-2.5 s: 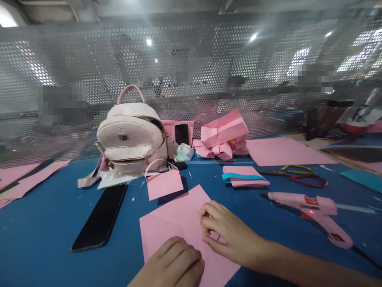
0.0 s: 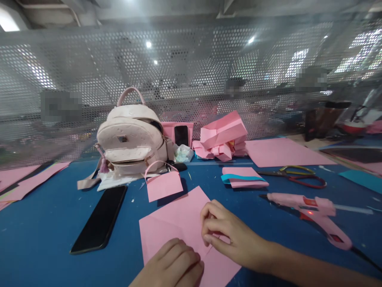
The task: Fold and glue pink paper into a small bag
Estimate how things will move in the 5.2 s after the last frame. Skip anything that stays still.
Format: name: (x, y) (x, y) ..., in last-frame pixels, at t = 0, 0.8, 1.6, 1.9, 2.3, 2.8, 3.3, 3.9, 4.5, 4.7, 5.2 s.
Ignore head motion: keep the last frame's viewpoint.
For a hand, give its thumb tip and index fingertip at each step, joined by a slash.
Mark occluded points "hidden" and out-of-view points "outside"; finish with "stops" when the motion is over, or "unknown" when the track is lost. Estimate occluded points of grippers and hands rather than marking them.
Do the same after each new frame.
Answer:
right hand: (205, 235)/(209, 247) (208, 238)/(207, 250) (208, 239)/(209, 253) (209, 241)/(210, 253) (215, 241)/(207, 249) (221, 256)/(199, 256) (221, 259)/(200, 261) stops

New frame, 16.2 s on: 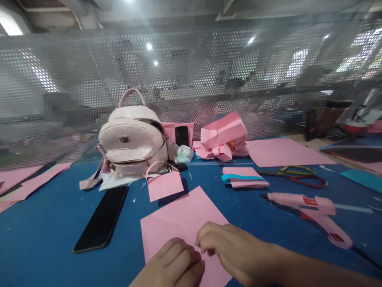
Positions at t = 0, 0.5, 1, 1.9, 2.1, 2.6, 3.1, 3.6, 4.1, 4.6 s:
narrow pink paper strip: (202, 254) (203, 253) (200, 252) (195, 253) (195, 252) (193, 246) (190, 239) (191, 237) (191, 232) (194, 242)
left hand: (201, 268)/(205, 261) outside/(198, 249) (185, 257)/(188, 256) (181, 251)/(184, 256) (180, 249)/(183, 255) (184, 243)/(182, 254) (176, 229)/(168, 250) (175, 229)/(163, 252) (175, 229)/(164, 251) (183, 241)/(181, 239)
right hand: (222, 258)/(206, 260) (212, 237)/(201, 238) (208, 257)/(202, 245) (209, 254)/(205, 251) (210, 249)/(206, 251) (206, 246)/(205, 250) (208, 235)/(214, 252) (204, 231)/(212, 248) (205, 225)/(212, 240) (205, 228)/(199, 231)

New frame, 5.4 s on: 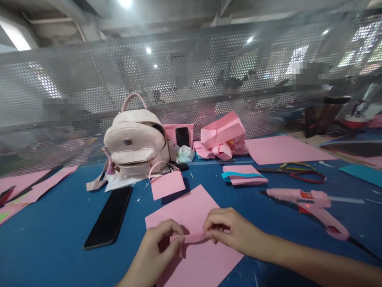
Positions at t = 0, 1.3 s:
narrow pink paper strip: (193, 238) (194, 222)
left hand: (183, 234)/(182, 243) (181, 225)/(174, 237)
right hand: (206, 233)/(206, 237) (207, 211)/(213, 215)

